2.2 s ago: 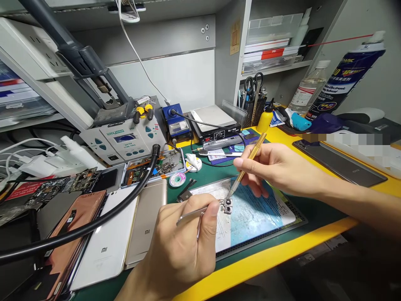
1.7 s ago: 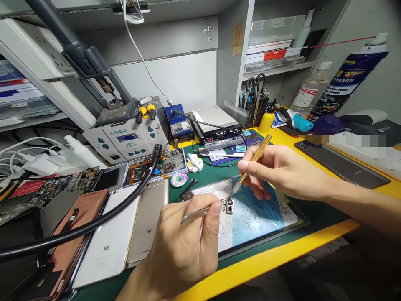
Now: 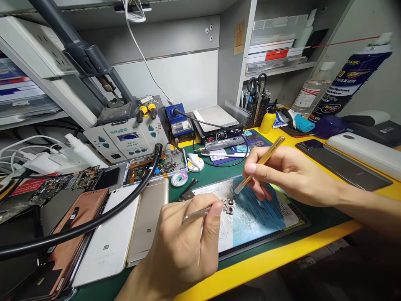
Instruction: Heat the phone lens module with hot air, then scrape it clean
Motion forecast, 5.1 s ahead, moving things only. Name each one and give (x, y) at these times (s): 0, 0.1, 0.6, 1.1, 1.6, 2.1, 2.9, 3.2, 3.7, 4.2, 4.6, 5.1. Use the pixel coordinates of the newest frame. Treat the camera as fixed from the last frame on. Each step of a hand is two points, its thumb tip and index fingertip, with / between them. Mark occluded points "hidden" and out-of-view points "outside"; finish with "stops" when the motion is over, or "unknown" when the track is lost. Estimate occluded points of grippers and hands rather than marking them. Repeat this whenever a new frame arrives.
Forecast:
silver metal tweezers: (200, 213) (200, 213) (200, 214) (200, 214) (200, 215) (199, 216) (197, 216) (196, 216) (191, 211) (188, 210) (182, 200) (187, 196)
left hand: (212, 206)/(222, 210) (212, 207)/(222, 210) (213, 207)/(223, 210) (213, 207)/(223, 210) (213, 209)/(223, 210) (212, 208)/(223, 211) (211, 208)/(222, 210) (210, 208)/(221, 210) (207, 204)/(217, 207) (205, 204)/(216, 206) (195, 198)/(205, 202) (202, 198)/(208, 203)
right hand: (238, 174)/(255, 181) (238, 173)/(255, 181) (239, 174)/(255, 182) (237, 173)/(255, 180) (241, 174)/(256, 181) (241, 175)/(259, 186) (241, 178)/(262, 190) (241, 179)/(257, 188) (241, 175)/(259, 187) (241, 171)/(259, 181) (242, 166)/(256, 174) (241, 174)/(255, 181)

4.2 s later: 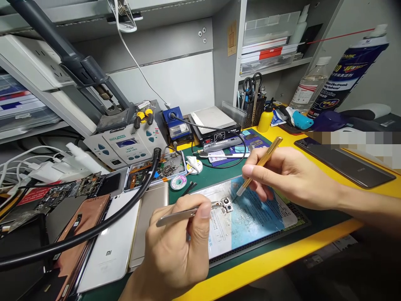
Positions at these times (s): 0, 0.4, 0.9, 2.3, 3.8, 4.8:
silver metal tweezers: (185, 214) (179, 205) (184, 200) (177, 198) (186, 199) (181, 214)
left hand: (202, 208)/(212, 209) (192, 202)/(201, 205) (198, 202)/(205, 206) (195, 202)/(200, 202) (208, 200)/(222, 196) (207, 207)/(222, 196)

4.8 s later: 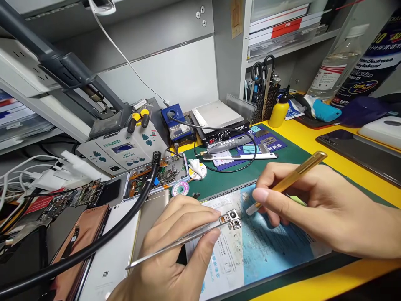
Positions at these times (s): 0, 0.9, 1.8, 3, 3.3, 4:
silver metal tweezers: (179, 242) (178, 243) (182, 212) (178, 233) (177, 235) (182, 228)
left hand: (212, 229)/(229, 219) (206, 228)/(222, 219) (212, 212)/(214, 206) (211, 219)/(217, 219) (212, 218)/(218, 223) (214, 211)/(223, 212)

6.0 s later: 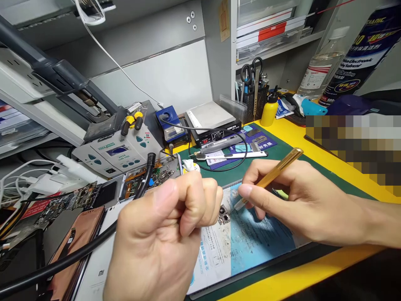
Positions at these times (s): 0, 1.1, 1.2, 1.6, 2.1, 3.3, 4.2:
silver metal tweezers: (180, 166) (173, 166) (172, 165) (174, 165) (170, 166) stops
left hand: (200, 168)/(173, 235) (198, 163)/(175, 226) (196, 161)/(173, 225) (178, 164)/(175, 227) (171, 155)/(174, 227) (179, 166)/(176, 228) (175, 163)/(175, 226)
right hand: (233, 196)/(253, 204) (235, 185)/(252, 201) (237, 182)/(252, 200) (232, 188)/(251, 199) (227, 190)/(249, 199) (228, 188)/(255, 201) (229, 193)/(252, 200)

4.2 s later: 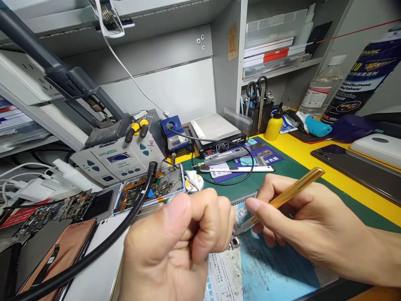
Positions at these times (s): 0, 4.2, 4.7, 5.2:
silver metal tweezers: (183, 180) hidden hidden (160, 193)

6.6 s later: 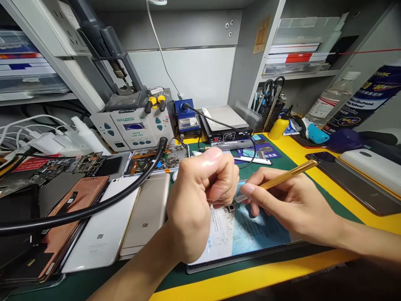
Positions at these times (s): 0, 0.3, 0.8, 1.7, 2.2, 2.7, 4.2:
gold-handled scraper knife: (274, 182) (275, 181) (276, 180) (280, 178) (281, 174) (280, 175) (284, 179)
right hand: (239, 185)/(248, 201) (240, 184)/(246, 200) (241, 187)/(247, 200) (242, 184)/(251, 197) (241, 180)/(253, 191) (238, 184)/(249, 191) (240, 184)/(252, 202)

